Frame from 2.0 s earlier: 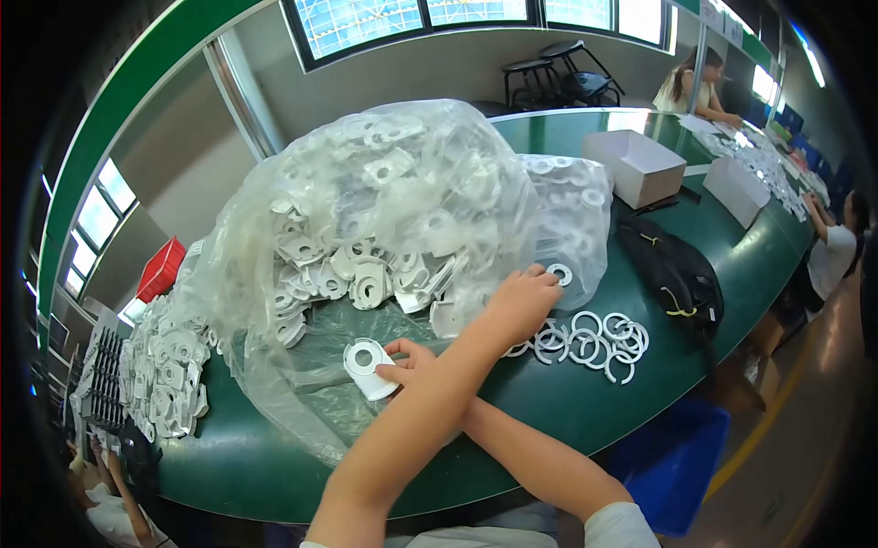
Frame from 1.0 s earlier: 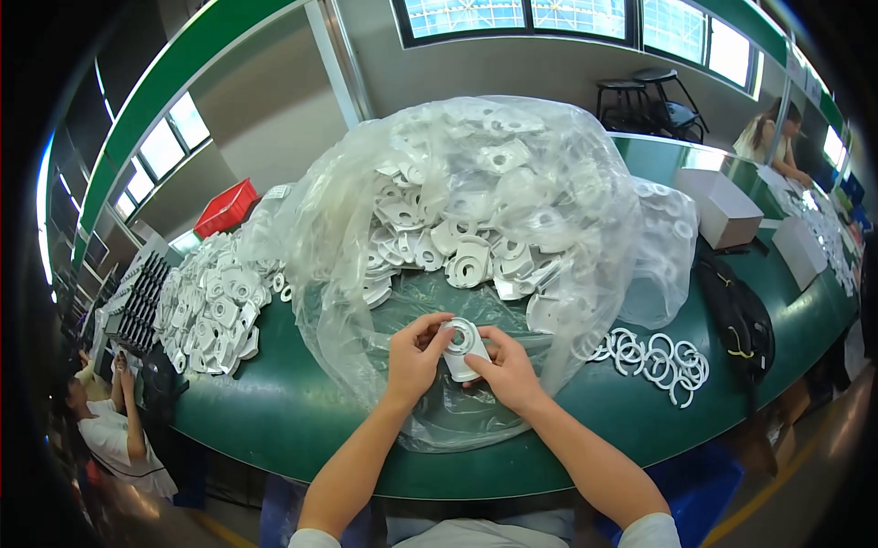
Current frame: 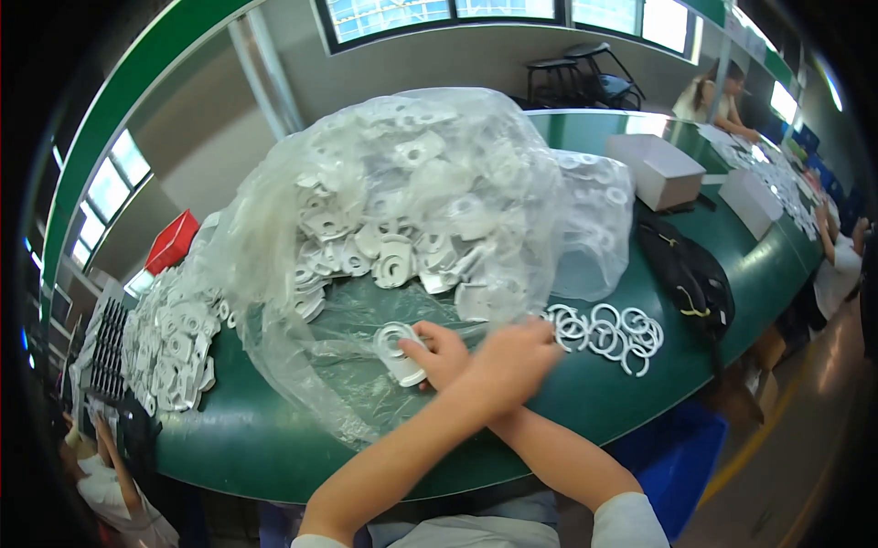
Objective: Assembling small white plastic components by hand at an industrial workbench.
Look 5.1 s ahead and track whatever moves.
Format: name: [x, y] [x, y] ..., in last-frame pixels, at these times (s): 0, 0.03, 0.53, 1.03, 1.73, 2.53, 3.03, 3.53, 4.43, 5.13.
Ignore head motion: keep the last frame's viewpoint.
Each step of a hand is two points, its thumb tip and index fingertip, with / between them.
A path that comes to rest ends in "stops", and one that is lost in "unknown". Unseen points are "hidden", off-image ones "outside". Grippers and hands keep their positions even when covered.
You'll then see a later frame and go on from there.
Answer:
white plastic plate with hole: [401, 353] [405, 351] [410, 351] [416, 357] [414, 345] [419, 348] [418, 347] [417, 349] [418, 346] [422, 343]
white C-shaped ring clip: hidden hidden hidden [419, 338] [402, 330] stops
left hand: [540, 362]/[548, 353] [553, 360]/[561, 353] [575, 363]/[578, 352] [409, 324]/[412, 316] [388, 333]/[384, 329] [392, 335]/[384, 329] [391, 332]/[398, 331] [389, 331]/[399, 331] [395, 336]/[401, 326] [394, 340]/[392, 323]
right hand: [400, 343]/[401, 343] [403, 343]/[403, 342] [412, 337]/[408, 344] [419, 343]/[410, 331] [420, 359]/[411, 331] [416, 349]/[412, 331] [415, 352]/[413, 334] [419, 345]/[413, 333] [420, 346]/[414, 328] [421, 344]/[417, 327]

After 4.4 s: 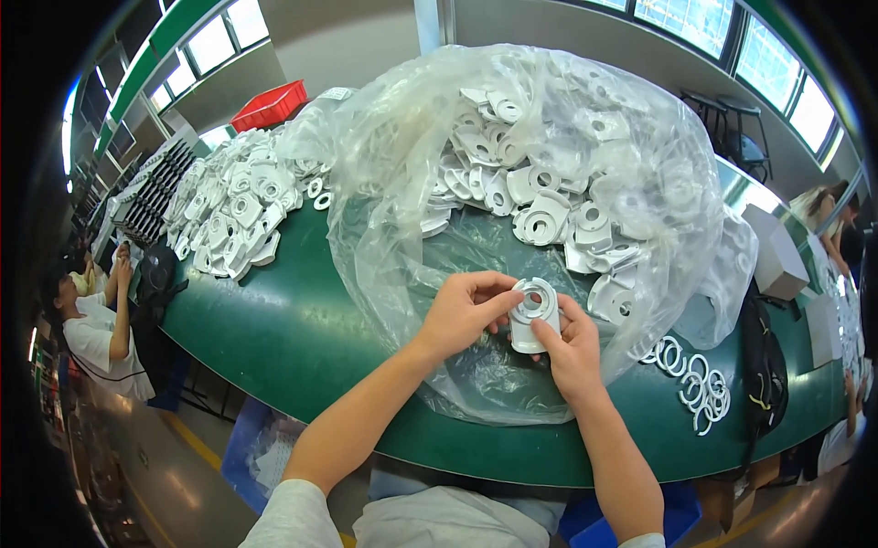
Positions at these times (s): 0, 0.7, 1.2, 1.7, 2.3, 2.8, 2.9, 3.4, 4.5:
white round plastic washer: [535, 299] [536, 297] [533, 301] [535, 300] [536, 298] [534, 312] [533, 316] [529, 315] [536, 308]
white C-shaped ring clip: [534, 297] [535, 297] [532, 300] [533, 299] [535, 297] [536, 308] [536, 311] [528, 314] [536, 307]
left hand: [518, 296]/[524, 288] [516, 300]/[521, 282] [516, 296]/[518, 280] [516, 300]/[520, 285] [516, 295]/[523, 292] [526, 302]/[534, 290] [527, 305]/[535, 293] [529, 320]/[531, 301] [529, 331]/[539, 292]
right hand: [537, 318]/[535, 295] [537, 316]/[536, 295] [537, 320]/[533, 298] [538, 319]/[534, 299] [540, 319]/[536, 297] [552, 306]/[534, 314] [548, 308]/[532, 317] [547, 308]/[529, 323] [540, 327]/[540, 301]

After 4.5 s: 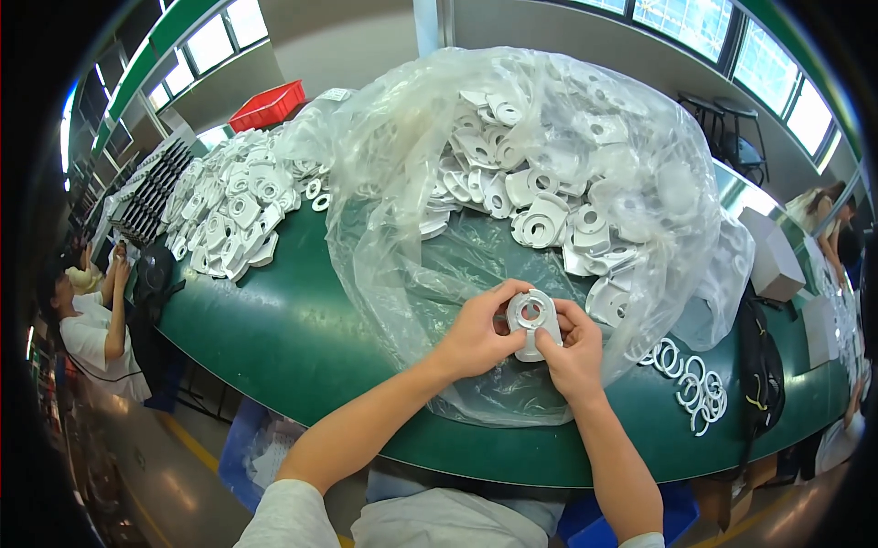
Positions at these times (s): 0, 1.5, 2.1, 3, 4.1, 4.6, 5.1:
white plastic plate with hole: [540, 223] [540, 223] [546, 282] [497, 298] [529, 304] stops
left hand: [523, 334]/[532, 294] [526, 254]/[522, 240] [539, 277]/[546, 266] [699, 323]/[700, 296] [508, 327]/[514, 274] [511, 320]/[521, 273] [507, 318]/[516, 265]
right hand: [534, 330]/[534, 304] [530, 318]/[521, 324] [527, 302]/[537, 274] [487, 315]/[500, 320] [531, 311]/[524, 295] [540, 312]/[529, 300] [539, 310]/[531, 305]

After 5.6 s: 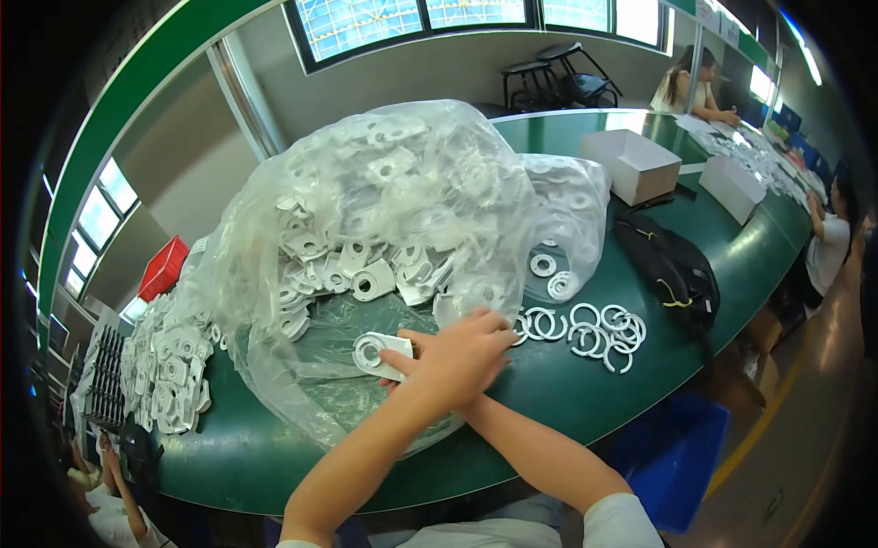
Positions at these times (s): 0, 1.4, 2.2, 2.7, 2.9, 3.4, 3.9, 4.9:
white C-shaped ring clip: hidden [316, 338] [348, 341] [371, 353] [372, 355] [369, 355] [371, 355] [375, 360]
left hand: [500, 360]/[511, 331] [312, 349]/[315, 345] [339, 350]/[346, 349] [363, 362]/[356, 355] [364, 363]/[357, 356] [352, 359]/[355, 366] [355, 360]/[357, 367] [358, 364]/[366, 358]
right hand: [392, 344]/[397, 343] [405, 343]/[399, 343] [403, 362]/[395, 348] [396, 372]/[388, 356] [394, 373]/[386, 357] [392, 357]/[384, 358] [393, 353]/[383, 355] [386, 374]/[390, 365]

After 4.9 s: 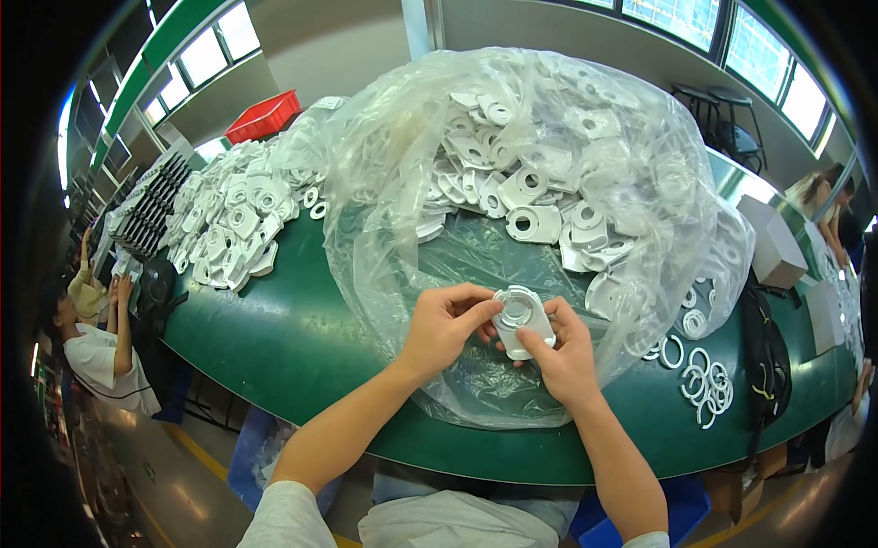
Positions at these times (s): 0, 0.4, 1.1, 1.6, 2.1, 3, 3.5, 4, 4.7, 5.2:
white plastic plate with hole: [523, 322] [526, 322] [527, 323] [522, 322] [521, 351] [525, 321] [238, 208] hidden hidden hidden
white round plastic washer: [516, 310] [517, 310] [520, 309] [521, 317] [516, 339] [515, 307] hidden hidden hidden hidden
white C-shaped ring clip: [514, 307] [516, 307] [519, 308] [521, 317] [516, 336] [515, 306] hidden hidden hidden hidden
white plastic plate with hole: [534, 223] [534, 223] [534, 223] [534, 223] [534, 223] [534, 223] [534, 223] [529, 224] [534, 286] [570, 291]
left hand: [495, 303]/[502, 300] [494, 305]/[504, 300] [513, 330]/[514, 304] [507, 318]/[518, 310] [509, 321]/[506, 320] [503, 324]/[508, 289] [250, 218]/[236, 205] [524, 269]/[530, 237] [511, 281]/[521, 279] [550, 285]/[551, 283]
right hand: [520, 328]/[526, 320] [524, 327]/[522, 313] [527, 331]/[520, 314] [527, 319]/[516, 322] [530, 321]/[526, 340] [531, 328]/[521, 308] [533, 313]/[515, 317] [523, 321]/[511, 327] [542, 303]/[567, 278] [568, 313]/[588, 289]

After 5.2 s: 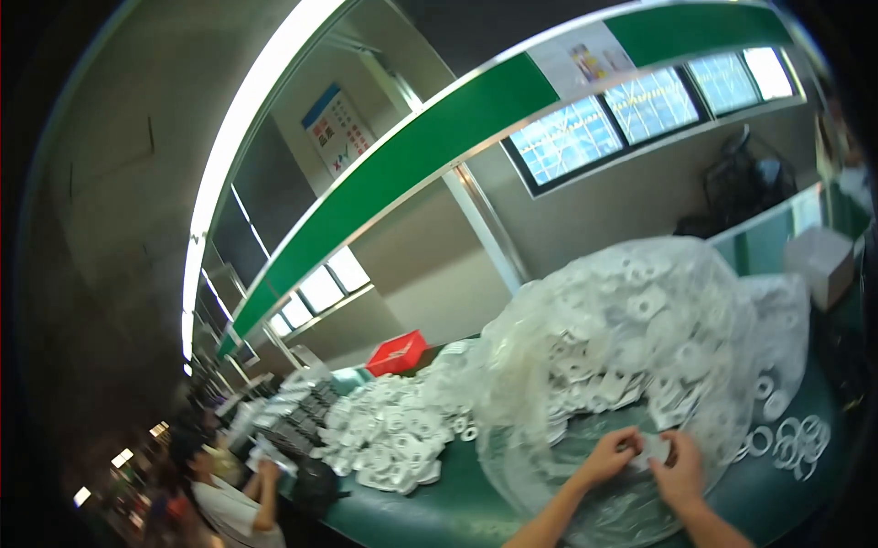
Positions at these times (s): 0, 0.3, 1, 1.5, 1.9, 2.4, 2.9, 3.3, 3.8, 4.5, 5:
white plastic plate with hole: [650, 451] [625, 470] [626, 470] [617, 470] [626, 458] [622, 475] [628, 472] [627, 478] stops
white round plastic washer: [763, 388] [763, 388] [763, 388] [749, 389] [720, 397] [615, 465] [624, 463] [621, 467] stops
white C-shaped ring clip: hidden hidden hidden [732, 388] [677, 424] [584, 467] [592, 450] [614, 461] stops
left hand: [637, 451]/[638, 450] [610, 470]/[616, 464] [737, 470]/[738, 466] [744, 409]/[743, 406] [704, 400]/[704, 393] [601, 460]/[602, 452] [591, 464]/[590, 453] [601, 481]/[611, 470] [608, 487]/[618, 476] [598, 466]/[603, 456] [602, 469]/[608, 463]
right hand: [653, 467]/[665, 443] [623, 478]/[635, 452] [622, 473]/[625, 465] [619, 470]/[619, 464] [628, 465]/[630, 451] [619, 474]/[616, 467] [632, 465]/[625, 464] [641, 455]/[622, 467] [633, 464]/[618, 470] [625, 477]/[619, 467] [620, 480]/[616, 469]

